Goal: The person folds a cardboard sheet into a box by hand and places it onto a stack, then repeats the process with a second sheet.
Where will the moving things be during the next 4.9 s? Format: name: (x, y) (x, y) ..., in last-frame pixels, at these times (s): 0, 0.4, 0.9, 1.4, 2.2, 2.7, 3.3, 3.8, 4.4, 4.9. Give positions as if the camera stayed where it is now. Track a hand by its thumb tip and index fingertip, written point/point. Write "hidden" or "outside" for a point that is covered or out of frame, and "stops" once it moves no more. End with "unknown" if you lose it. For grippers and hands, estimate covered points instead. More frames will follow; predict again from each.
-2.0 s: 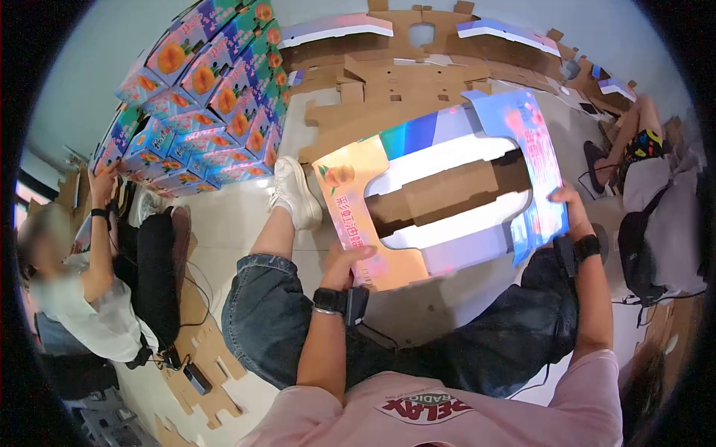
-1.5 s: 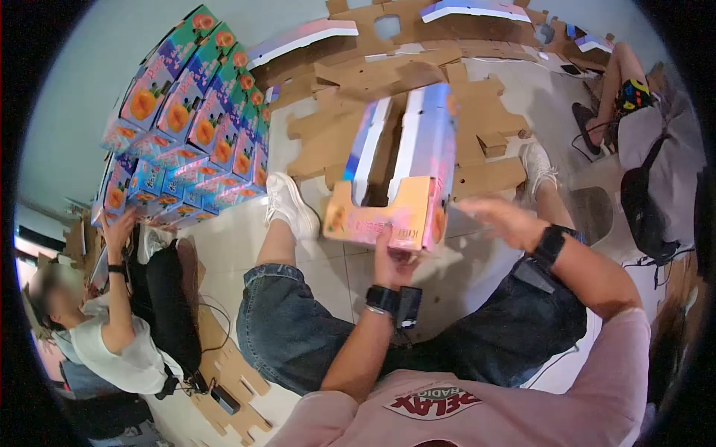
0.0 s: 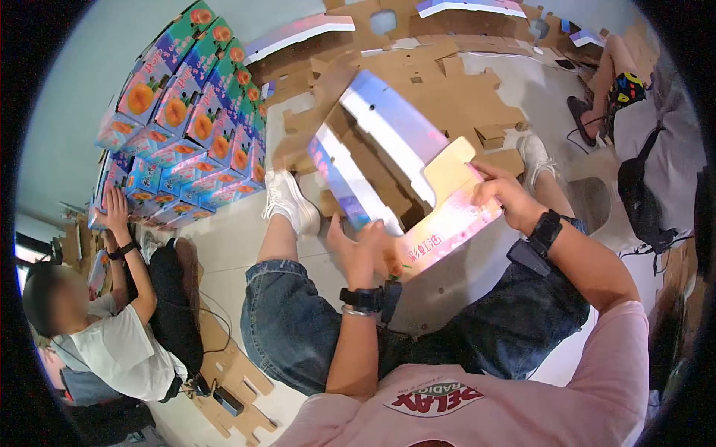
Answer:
colorful peach-print cardboard box: (397, 173) (411, 157) (392, 165) (421, 162) (400, 165) (386, 148) (396, 162) (396, 153) (388, 157) (389, 117)
left hand: (379, 224)/(348, 212) (388, 240)/(392, 219) (429, 242)/(398, 217) (438, 253)/(409, 226) (410, 232)/(388, 214) (440, 223)/(414, 202) (365, 212)/(374, 209) (355, 214)/(369, 213) (345, 222)/(349, 219) (354, 167)/(358, 164)
right hand: (480, 197)/(464, 170) (504, 179)/(480, 166) (431, 220)/(422, 173) (426, 236)/(438, 210) (451, 230)/(457, 222) (456, 200)/(442, 200) (493, 185)/(477, 180) (507, 161)/(491, 159) (516, 169)/(513, 187) (508, 162)/(506, 148)

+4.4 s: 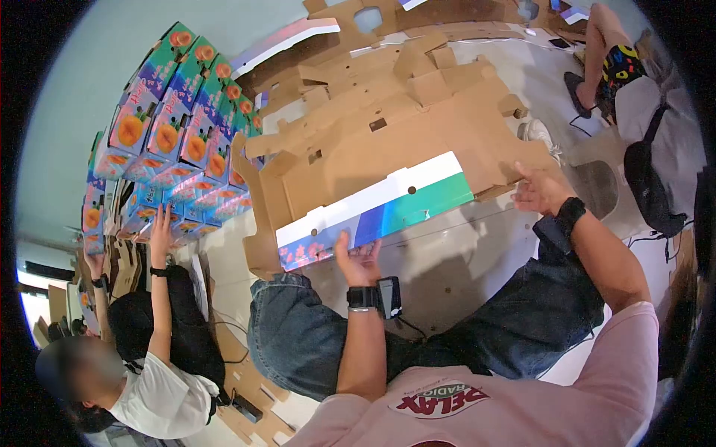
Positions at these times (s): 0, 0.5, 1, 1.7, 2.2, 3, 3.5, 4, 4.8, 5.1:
colorful peach-print cardboard box: (380, 162) (378, 124) (405, 125) (398, 128) (397, 125) (395, 125) (398, 126) (399, 122) stops
colorful peach-print cardboard box: (93, 207) (93, 207) (93, 207) (93, 207) (93, 207) (93, 207) (93, 207) (93, 207) (112, 92) (116, 79)
left hand: (341, 233)/(347, 228) (346, 177)/(351, 172) (406, 177)/(401, 173) (390, 196)/(376, 179) (365, 209)/(351, 183) (371, 194)/(335, 161) (380, 214)/(349, 180) (377, 217)/(350, 182) (127, 97)/(99, 85) (121, 92)/(94, 68)
right hand: (516, 163)/(515, 181) (507, 156)/(504, 140) (506, 151)/(505, 146) (493, 156)/(494, 146) (499, 146)/(500, 145) (515, 142)/(529, 115) (482, 167)/(480, 132) (457, 170)/(480, 140) (446, 176)/(472, 146) unknown

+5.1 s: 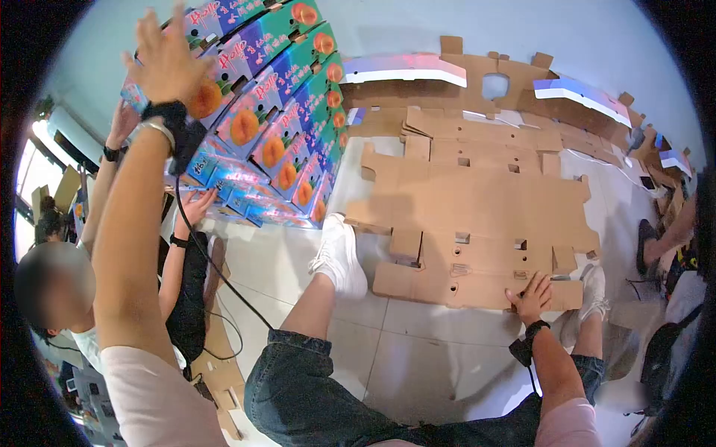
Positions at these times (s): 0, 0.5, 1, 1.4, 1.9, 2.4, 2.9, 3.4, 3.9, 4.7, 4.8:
colorful peach-print cardboard box: (207, 28) (207, 31) (202, 34) (213, 26) outside (525, 204) (505, 245) (454, 315) (499, 274) (474, 265) (459, 278)
left hand: (209, 48)/outside (180, 67)/(168, 19) (210, 66)/(209, 40) (202, 50)/(201, 40) (141, 18)/(152, 0) (389, 283)/(395, 307) (399, 276)/(398, 250) (416, 319)/(419, 315) (431, 356)/(445, 347) (476, 364)/(478, 315) (491, 364)/(489, 322)

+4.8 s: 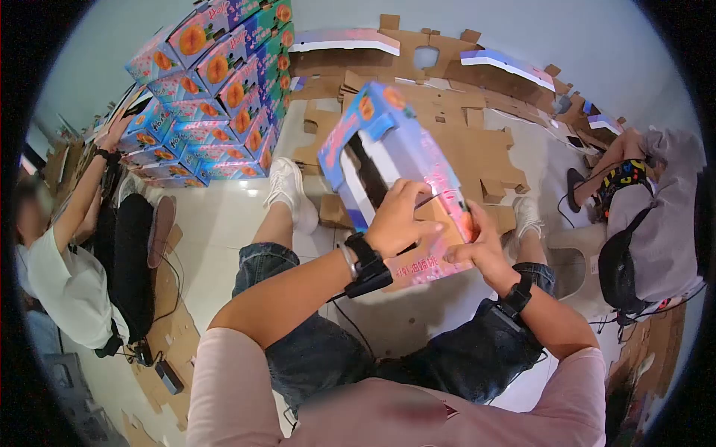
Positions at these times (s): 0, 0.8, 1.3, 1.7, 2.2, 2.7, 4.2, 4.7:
colorful peach-print cardboard box: (397, 181) (396, 189) (428, 196) (452, 164) (431, 147) (433, 158) (433, 207) (432, 196)
left hand: (439, 226)/(428, 191) (453, 229)/(439, 204) (369, 175)/(348, 150) (392, 184)/(395, 181) (417, 200)/(395, 181) (425, 227)/(390, 191) (370, 243)/(383, 199) (353, 180)/(365, 146)
right hand: (450, 255)/(460, 205) (443, 267)/(465, 216) (491, 246)/(483, 220) (510, 229)/(491, 213) (484, 215)/(496, 196) (423, 215)/(442, 198) (517, 225)/(510, 170) (503, 238)/(507, 189)

